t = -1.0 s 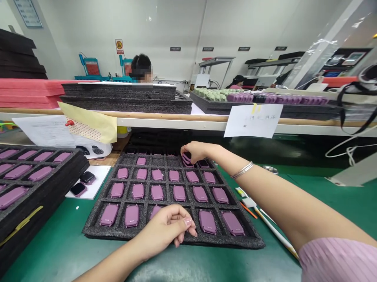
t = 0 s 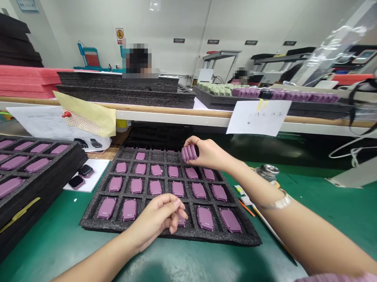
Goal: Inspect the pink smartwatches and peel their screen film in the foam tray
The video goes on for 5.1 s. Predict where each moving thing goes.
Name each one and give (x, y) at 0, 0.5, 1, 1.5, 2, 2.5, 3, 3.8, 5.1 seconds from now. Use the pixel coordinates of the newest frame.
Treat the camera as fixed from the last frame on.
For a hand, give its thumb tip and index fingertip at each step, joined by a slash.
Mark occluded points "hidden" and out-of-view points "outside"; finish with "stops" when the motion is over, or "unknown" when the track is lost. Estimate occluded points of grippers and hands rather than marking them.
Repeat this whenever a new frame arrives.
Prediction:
pink smartwatch: (194, 152) (184, 195) (187, 197) (185, 197) (183, 202) (181, 199) (177, 192) (179, 197) (189, 197)
pink smartwatch: (190, 153) (178, 195) (180, 196) (179, 197) (176, 201) (174, 199) (171, 195) (172, 198) (182, 198)
pink smartwatch: (187, 154) (171, 194) (173, 196) (172, 196) (169, 201) (167, 201) (165, 197) (166, 201) (176, 200)
pink smartwatch: (184, 154) (164, 194) (166, 196) (164, 196) (161, 199) (159, 203) (158, 200) (158, 203) (167, 201)
left hand: (183, 195)/(181, 206) (163, 178)/(175, 187) (165, 178)/(180, 195) (165, 180)/(178, 195) (191, 214)/(184, 194) (190, 216)/(180, 190) (182, 205)/(176, 190) (186, 209)/(179, 187) (189, 215)/(184, 192)
right hand: (187, 162)/(185, 149) (164, 206)/(165, 175) (168, 207)/(169, 170) (167, 206)/(168, 170) (166, 213)/(167, 175) (185, 197)/(171, 163) (168, 196)/(157, 183) (185, 173)/(163, 171) (166, 216)/(171, 162)

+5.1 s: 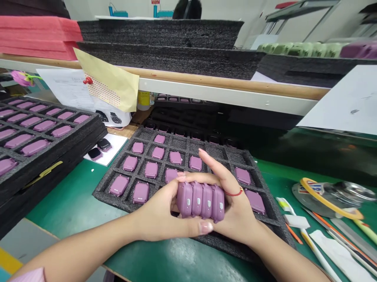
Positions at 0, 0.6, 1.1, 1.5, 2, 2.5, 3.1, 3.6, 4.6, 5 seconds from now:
pink smartwatch: (218, 203) (213, 207) (204, 207) (206, 205) (208, 201) (209, 203) (194, 210) (190, 195) (189, 201) (189, 195)
pink smartwatch: (207, 201) (202, 204) (194, 204) (197, 203) (199, 204) (198, 199) (185, 193) (177, 197) (174, 201) (175, 201)
pink smartwatch: (197, 199) (192, 197) (185, 201) (186, 204) (190, 207) (188, 195) (176, 191) (169, 197) (167, 205) (168, 205)
pink smartwatch: (186, 199) (182, 195) (175, 199) (176, 205) (179, 209) (178, 194) (169, 189) (163, 195) (161, 198) (162, 193)
left hand: (214, 226)/(209, 191) (206, 206)/(202, 192) (218, 232)/(212, 198) (208, 221)/(207, 191) (201, 209)/(212, 194) (215, 228)/(205, 182) (205, 197)/(202, 193) (182, 178)/(201, 186) (175, 179)/(203, 189) (177, 182)/(192, 188)
right hand: (181, 215)/(201, 150) (180, 214)/(199, 154) (181, 210)/(187, 168) (228, 175)/(203, 147) (195, 211)/(180, 160) (178, 211)/(198, 155) (176, 205)/(183, 158) (210, 183)/(212, 189) (224, 222)/(209, 211) (192, 218)/(183, 204)

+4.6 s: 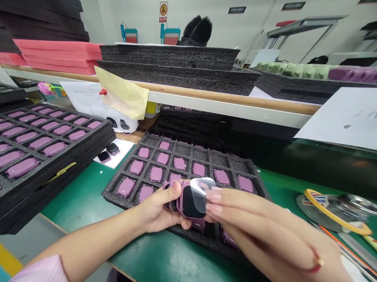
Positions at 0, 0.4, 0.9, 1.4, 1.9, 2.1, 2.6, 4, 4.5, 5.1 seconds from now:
pink smartwatch: (193, 201) (193, 196) (191, 196) (244, 151) (239, 165) stops
pink smartwatch: (180, 200) (180, 200) (178, 201) (186, 189) (189, 197) (188, 195) (186, 198) (185, 195) (187, 196) (223, 146)
pink smartwatch: (174, 204) (174, 204) (172, 204) (176, 192) (177, 198) (176, 197) (174, 199) (173, 200) (174, 199) (176, 189)
left hand: (181, 180)/(206, 192) (183, 183)/(196, 191) (180, 176)/(202, 196) (189, 179)/(191, 179) (186, 170)/(199, 192) (186, 170)/(195, 193) (186, 173)/(199, 191) (183, 172)/(194, 194) (184, 172)/(194, 194) (183, 170)/(188, 185)
right hand: (224, 219)/(210, 207) (195, 216)/(188, 201) (196, 206)/(194, 180) (237, 159)/(238, 148) (200, 209)/(207, 186) (186, 209)/(196, 208) (198, 200)/(205, 177) (188, 217)/(179, 200) (183, 209)/(188, 180) (218, 153)/(220, 144)

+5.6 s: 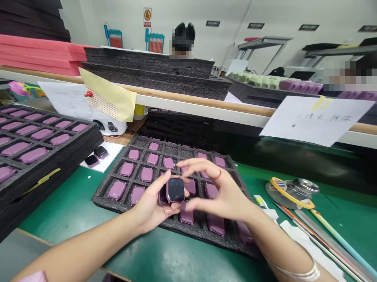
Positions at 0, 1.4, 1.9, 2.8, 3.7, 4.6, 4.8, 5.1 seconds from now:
pink smartwatch: (176, 190) (179, 193) (179, 192) (192, 145) (185, 150) stops
pink smartwatch: (164, 194) (165, 198) (165, 197) (165, 193) (299, 261) (168, 186) (163, 189) (160, 185)
pink smartwatch: hidden hidden hidden hidden outside (183, 179) (178, 183) (175, 191)
small white block: (270, 214) (270, 214) (270, 214) (270, 214) (270, 214) (270, 214) (255, 197) (256, 198)
left hand: (173, 168)/(185, 183) (174, 169)/(191, 185) (174, 170)/(189, 188) (182, 174)/(176, 185) unknown
right hand: (183, 195)/(183, 174) (186, 194)/(191, 168) (186, 211)/(175, 202) (187, 152)/(188, 143) outside (274, 198)/(277, 192) (247, 196)/(251, 194) (254, 202)/(253, 200)

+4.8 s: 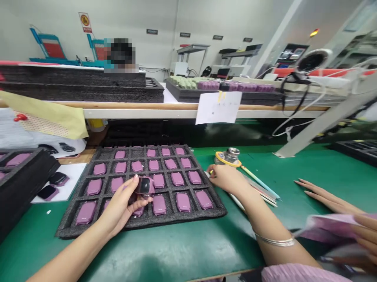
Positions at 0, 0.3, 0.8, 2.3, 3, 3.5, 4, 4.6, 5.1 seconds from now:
pink smartwatch: (132, 196) (128, 193) (128, 194) (130, 191) hidden hidden (120, 195) (135, 196) (133, 195)
pink smartwatch: (145, 186) (143, 193) (142, 194) (141, 190) hidden hidden (130, 196) (148, 190) (148, 193)
orange plastic stick: hidden hidden hidden hidden hidden hidden (248, 153) (189, 151) (190, 174)
small white block: (209, 174) (210, 174) (208, 174) (200, 146) hidden hidden hidden hidden hidden
right hand: (204, 175)/(207, 172) (210, 178)/(209, 176) (211, 180)/(213, 183) (196, 149)/(199, 145) (208, 171)/(211, 171) (236, 173)/(240, 171) (240, 158)/(241, 155) (157, 161)/(154, 170) (158, 183)/(159, 183)

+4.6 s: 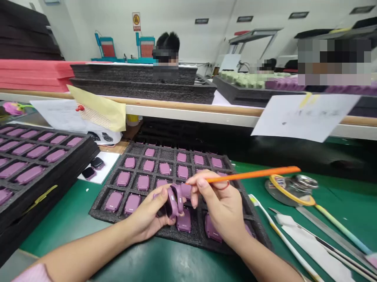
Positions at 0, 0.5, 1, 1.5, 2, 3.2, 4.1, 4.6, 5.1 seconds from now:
pink smartwatch: (176, 200) (175, 204) (174, 204) (173, 203) (173, 203) (175, 208) (175, 207) (174, 210) (175, 211)
orange plastic stick: (247, 175) (242, 205) (235, 207) (227, 219) (227, 217) (225, 201) (236, 198) (242, 203) (233, 203)
left hand: (169, 185)/(179, 192) (169, 188)/(179, 199) (169, 190)/(178, 194) (167, 191)/(176, 192) (167, 192)/(177, 192) (171, 198)/(175, 197) (170, 198)/(175, 196) (167, 199)/(174, 194) (170, 202)/(174, 195)
right hand: (195, 175)/(188, 183) (190, 198)/(192, 200) (188, 200)/(189, 204) (186, 203)/(186, 204) (187, 205)/(186, 202) (185, 201)/(183, 207) (184, 197)/(184, 204) (183, 203)/(185, 213) (182, 204)/(183, 214)

